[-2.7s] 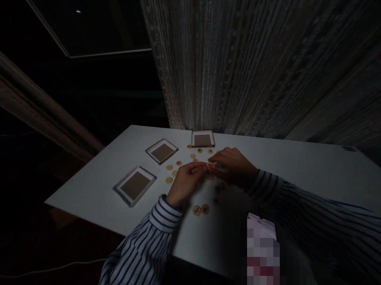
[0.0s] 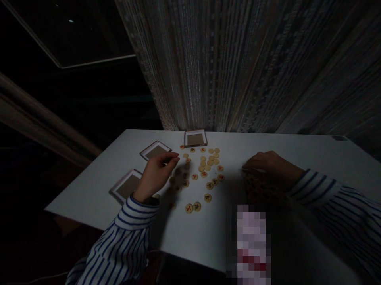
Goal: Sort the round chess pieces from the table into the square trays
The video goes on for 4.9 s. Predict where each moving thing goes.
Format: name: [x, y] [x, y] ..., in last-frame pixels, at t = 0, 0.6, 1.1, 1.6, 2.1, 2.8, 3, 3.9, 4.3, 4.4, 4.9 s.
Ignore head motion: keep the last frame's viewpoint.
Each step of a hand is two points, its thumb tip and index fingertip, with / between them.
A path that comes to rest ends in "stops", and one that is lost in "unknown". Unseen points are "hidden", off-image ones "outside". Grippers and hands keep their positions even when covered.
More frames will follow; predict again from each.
round wooden chess piece, red character: [178, 172] [178, 172] [179, 171] [191, 171] [222, 163] hidden hidden hidden hidden hidden hidden
left hand: [181, 159]/[180, 157] [153, 177]/[156, 174] [163, 176]/[168, 172] [182, 171]/[185, 171] [221, 162]/[220, 162] [232, 178]/[233, 180] [232, 186]/[233, 190] [222, 192]/[223, 198] [163, 191]/[165, 187] [155, 196]/[157, 192] [147, 209]/[149, 203]
right hand: [249, 170]/[242, 170] [208, 173]/[205, 173] [176, 172]/[177, 171] [182, 177]/[184, 170] [224, 170]/[217, 161] [256, 182]/[251, 178] [251, 180]/[252, 182] [255, 182]/[251, 181] [238, 186]/[235, 189] [230, 192]/[227, 195] [205, 201]/[202, 202]

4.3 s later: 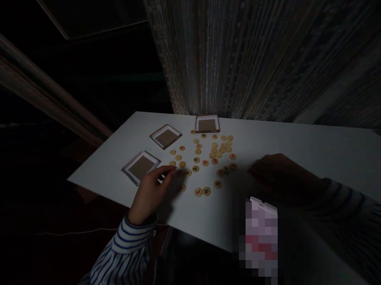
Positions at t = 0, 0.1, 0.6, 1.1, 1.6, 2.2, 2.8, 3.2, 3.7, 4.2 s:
round wooden chess piece, red character and blank back: hidden hidden hidden hidden [165, 161] [167, 168] stops
round wooden chess piece, red character and blank back: [173, 152] [173, 152] [173, 152] [173, 152] [173, 152] [173, 152] [174, 149] [175, 147] [189, 154] hidden
left hand: [175, 172]/[176, 169] [167, 177]/[168, 174] [157, 188]/[160, 183] [171, 167]/[173, 165] [164, 159]/[170, 161] [154, 165]/[160, 163] [174, 151]/[176, 156] [171, 143]/[176, 144] [172, 149]/[175, 149] [164, 154]/[169, 151]
right hand: [254, 175]/[250, 177] [245, 180]/[240, 182] [216, 186]/[212, 187] [185, 165]/[185, 165] [175, 164]/[173, 159] [168, 171]/[170, 168] [189, 157]/[187, 154] [178, 151]/[176, 146] [187, 154]/[188, 153] [175, 160]/[176, 157]

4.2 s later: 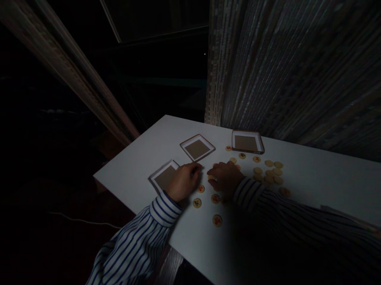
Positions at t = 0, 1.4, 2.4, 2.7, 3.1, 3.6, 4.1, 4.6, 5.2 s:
round wooden chess piece, red character and blank back: [211, 178] hidden hidden [237, 175] [237, 175] [237, 175] [237, 175] [237, 175] hidden
round wooden chess piece, red character: [229, 148] [229, 148] [229, 148] [229, 148] [231, 149] [232, 153] [233, 158] hidden hidden
left hand: [200, 172]/[204, 168] [213, 177]/[214, 169] [224, 181]/[221, 184] [224, 168]/[225, 166] [235, 151]/[233, 154] [234, 159]/[233, 163] [225, 143]/[227, 141] [239, 153]/[239, 146] [273, 163]/[272, 157]
right hand: [209, 180]/[208, 175] [220, 177]/[218, 179] [257, 152]/[254, 152] [259, 150]/[257, 152] [263, 149]/[262, 152] [270, 153]/[267, 153] [269, 164]/[265, 161] [272, 155]/[265, 158] [280, 156]/[276, 160]

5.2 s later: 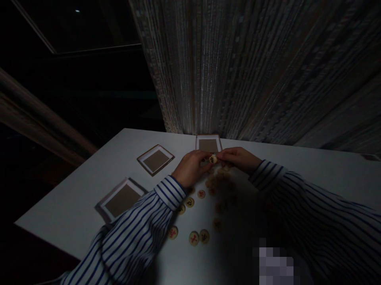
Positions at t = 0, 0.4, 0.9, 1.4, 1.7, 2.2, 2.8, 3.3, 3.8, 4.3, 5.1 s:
round wooden chess piece, black character and blank back: [213, 159] hidden hidden hidden hidden hidden hidden hidden hidden hidden [202, 168]
round wooden chess piece, black character and blank back: hidden [227, 161] [227, 163] [228, 158] [227, 158] [204, 163] [207, 162] [211, 163] [214, 164] [217, 165] [217, 165]
left hand: [212, 164]/[213, 158] [203, 167]/[199, 166] [203, 169]/[198, 167] [220, 165]/[221, 156] [229, 162]/[229, 155] [205, 165]/[205, 161] [207, 166]/[209, 161] [221, 166]/[219, 167] [220, 164]/[217, 169] [207, 161]/[212, 160] [181, 185]/[185, 177]
right hand: [217, 157]/[216, 161] [233, 160]/[228, 158] [230, 166]/[223, 162] [228, 156]/[225, 160] [228, 156]/[226, 162] [228, 169]/[222, 164] [228, 166]/[224, 165] [240, 158]/[234, 156] [237, 171]/[236, 167] [237, 172]/[234, 170] [222, 176]/[222, 175]

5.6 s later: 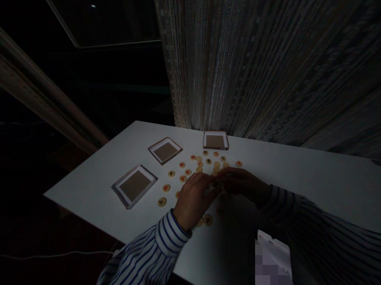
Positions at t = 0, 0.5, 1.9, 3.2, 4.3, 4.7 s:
round wooden chess piece, red character and blank back: [199, 159] [199, 159] [189, 162] [286, 185] hidden hidden
left hand: [219, 190]/[219, 181] [207, 198]/[209, 188] [189, 164]/[190, 162] [280, 186]/[279, 182] [264, 194]/[263, 188] [268, 197]/[266, 190]
right hand: [220, 180]/[218, 181] [206, 162]/[205, 161] [198, 164]/[197, 165] [293, 191]/[284, 182] [274, 193]/[270, 194] [274, 193]/[269, 195]

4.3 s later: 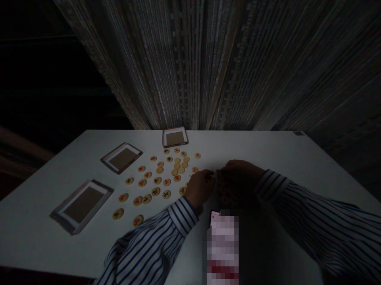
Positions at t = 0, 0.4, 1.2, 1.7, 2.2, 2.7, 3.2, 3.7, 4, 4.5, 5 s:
left hand: [213, 179]/[215, 174] [216, 180]/[217, 174] [191, 212]/[193, 217] [139, 215]/[147, 209] [94, 213]/[103, 204] [120, 231]/[126, 218] [127, 235]/[136, 222] [168, 241]/[180, 240] [195, 233]/[201, 226] [231, 208]/[233, 209] [217, 190]/[219, 190]
right hand: [224, 175]/[223, 177] [223, 175]/[221, 179] [231, 172]/[225, 171] [184, 190]/[184, 191] [166, 187]/[165, 186] [175, 215]/[171, 213] [150, 229]/[152, 224] [172, 253]/[165, 246] [201, 243]/[196, 235] [236, 219]/[229, 211] [232, 174]/[228, 172]

